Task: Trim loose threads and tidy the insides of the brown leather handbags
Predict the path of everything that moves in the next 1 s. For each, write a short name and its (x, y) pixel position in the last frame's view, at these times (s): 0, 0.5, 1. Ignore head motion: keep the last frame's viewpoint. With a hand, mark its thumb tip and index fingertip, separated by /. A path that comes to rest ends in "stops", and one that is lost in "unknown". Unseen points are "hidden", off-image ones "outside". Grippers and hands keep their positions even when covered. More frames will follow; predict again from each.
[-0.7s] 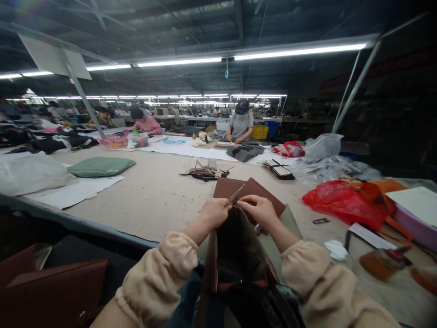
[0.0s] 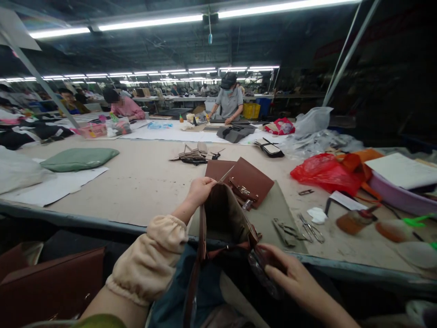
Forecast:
brown leather handbag: (225, 223) (220, 222) (202, 224)
left hand: (216, 182)/(217, 186) (192, 177)/(202, 177) unknown
right hand: (266, 261)/(256, 247) (251, 263)/(239, 258) (200, 282)/(194, 271)

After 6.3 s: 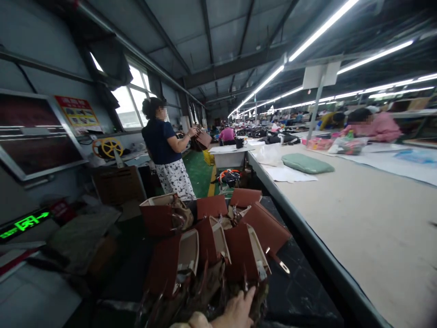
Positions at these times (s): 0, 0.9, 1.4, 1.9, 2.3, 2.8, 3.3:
brown leather handbag: (244, 260) (275, 251) hidden hidden hidden hidden hidden
left hand: outside/(253, 288) (270, 210)/(279, 191) (323, 183)/(341, 175) unknown

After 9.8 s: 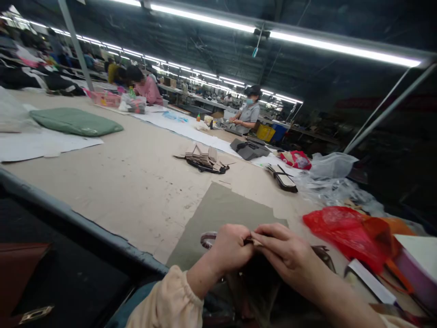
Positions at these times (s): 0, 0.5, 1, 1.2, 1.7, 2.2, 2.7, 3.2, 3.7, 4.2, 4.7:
brown leather handbag: (266, 287) (271, 290) (284, 288) (288, 291) (278, 301) (279, 299) (288, 301) (289, 299) (283, 301) (271, 271) (253, 238)
beige cloth rag: (258, 241) (262, 241) (290, 239) (295, 237) (260, 243) (252, 245) (313, 269) (318, 279) (259, 248) (366, 277) (311, 286)
left hand: (254, 243)/(249, 251) (267, 254)/(256, 254) (267, 256)/(255, 254) (268, 257)/(256, 254) (262, 253)/(255, 256) (260, 251)/(254, 255) (268, 258)/(258, 258) (267, 256)/(256, 257) (258, 252)/(252, 256) (247, 232)/(236, 239) (238, 218)/(231, 217)
right hand: (262, 247)/(248, 238) (270, 241)/(261, 242) (290, 240)/(286, 244) (296, 232)/(292, 230) (259, 244)/(257, 250) (256, 244)/(252, 247) (272, 235)/(274, 242) (282, 242)/(285, 250) (259, 244)/(257, 249) (435, 264)/outside (361, 276)/(357, 272)

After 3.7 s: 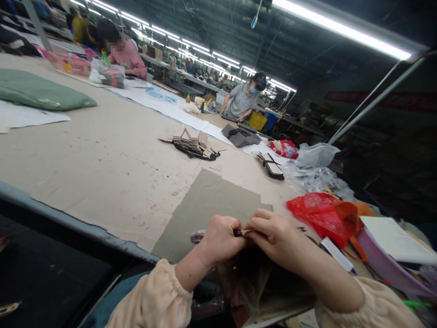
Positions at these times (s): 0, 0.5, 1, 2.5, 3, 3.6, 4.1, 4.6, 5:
brown leather handbag: (268, 281) (258, 254) (242, 224) (243, 229) (250, 232) (243, 234) (244, 237) stops
beige cloth rag: (247, 233) (336, 252) (288, 261) (276, 275) hidden hidden hidden (316, 242) (316, 242)
left hand: (246, 237)/(240, 241) (236, 219)/(225, 226) (227, 205)/(220, 204) (232, 206)/(226, 196) (229, 204)/(225, 209) (227, 209)/(227, 205) (225, 206)/(227, 203) stops
right hand: (248, 230)/(245, 235) (398, 241)/(403, 239) (333, 252)/(330, 249) outside/(292, 300) unknown

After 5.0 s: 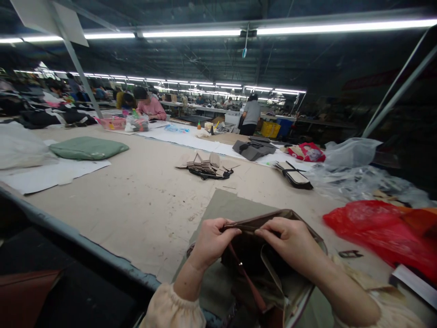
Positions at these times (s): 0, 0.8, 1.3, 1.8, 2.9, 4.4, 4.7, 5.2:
brown leather handbag: (266, 269) (270, 265) (270, 265) (271, 265) (273, 269) (279, 268) (277, 264) (275, 258)
left hand: (238, 230)/(240, 229) (240, 227)/(241, 229) (241, 228)/(243, 230) (242, 229)/(242, 221) (241, 228)/(245, 230) (256, 221)/(257, 225) stops
right hand: (260, 229)/(263, 239) (263, 221)/(265, 227) (263, 220)/(259, 213) (265, 220)/(260, 220) (265, 223)/(262, 223) (276, 235)/(269, 208) (285, 230)/(285, 225) (282, 218)/(285, 224)

